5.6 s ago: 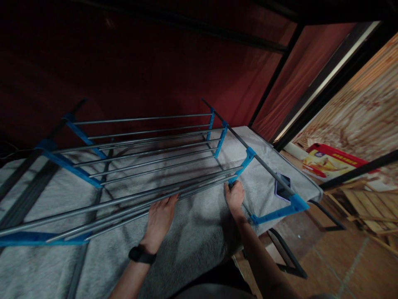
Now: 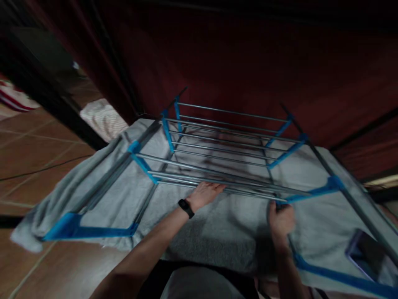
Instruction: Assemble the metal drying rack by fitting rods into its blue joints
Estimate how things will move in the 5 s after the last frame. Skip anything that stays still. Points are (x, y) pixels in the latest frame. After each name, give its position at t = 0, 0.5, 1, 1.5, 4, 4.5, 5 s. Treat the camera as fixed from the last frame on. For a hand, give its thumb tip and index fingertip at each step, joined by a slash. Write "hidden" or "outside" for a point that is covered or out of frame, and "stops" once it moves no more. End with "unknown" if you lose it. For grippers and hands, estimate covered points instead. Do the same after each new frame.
left hand: (217, 192)/(225, 188) (218, 189)/(224, 185) (218, 188)/(224, 184) (218, 188)/(224, 184) (154, 182)/(158, 183) (180, 197)/(183, 189) (199, 191)/(202, 188)

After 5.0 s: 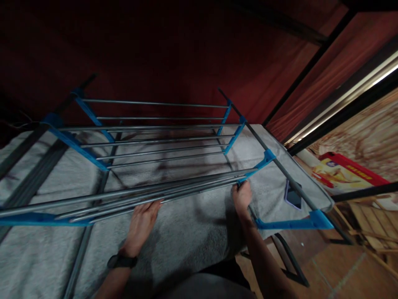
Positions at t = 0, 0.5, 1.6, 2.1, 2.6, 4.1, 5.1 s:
metal drying rack with blue joints: (169, 158) (169, 159) (174, 166) (173, 166) (172, 167) (159, 170) (160, 170)
left hand: (160, 207)/(163, 201) (160, 207)/(163, 200) (92, 235)/(89, 223) (89, 233)/(91, 226) (87, 231)/(68, 225) (55, 217)/(63, 208) (57, 218)/(69, 215)

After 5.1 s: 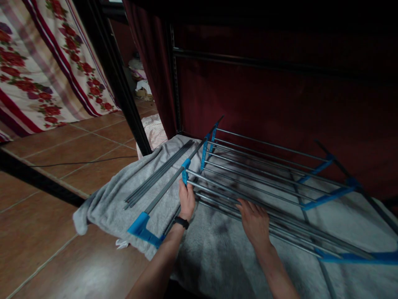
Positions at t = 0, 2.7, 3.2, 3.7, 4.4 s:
metal drying rack with blue joints: (248, 186) (250, 183) (260, 185) (262, 185) (265, 186)
left hand: (189, 182)/(189, 184) (194, 191)/(186, 178) (243, 199)/(254, 192) (242, 193)/(250, 189) (244, 191)/(251, 186)
right hand: (239, 206)/(237, 202) (245, 208)/(245, 200) (279, 225)/(283, 209) (308, 226)/(300, 214) (351, 227)/(330, 222)

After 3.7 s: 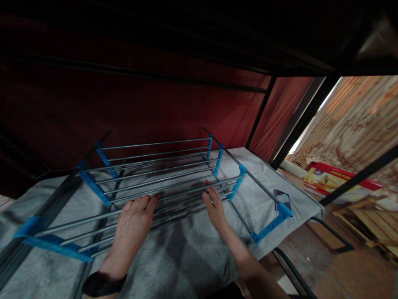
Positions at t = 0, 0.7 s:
right hand: (204, 194)/(201, 188) (219, 179)/(215, 182)

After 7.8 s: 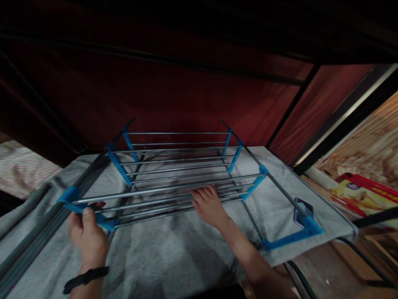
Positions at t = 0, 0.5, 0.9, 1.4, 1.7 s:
bunch of silver metal rods: (185, 202) (182, 201) (182, 201) (185, 203) (176, 210)
left hand: (91, 207)/(97, 211) (103, 201)/(100, 208) (104, 198)/(98, 208) (102, 201)/(99, 211) (89, 214)/(100, 209)
right hand: (193, 201)/(188, 193) (182, 202)/(187, 198) (182, 202)/(187, 197) (185, 201)/(189, 200) (151, 213)/(146, 204)

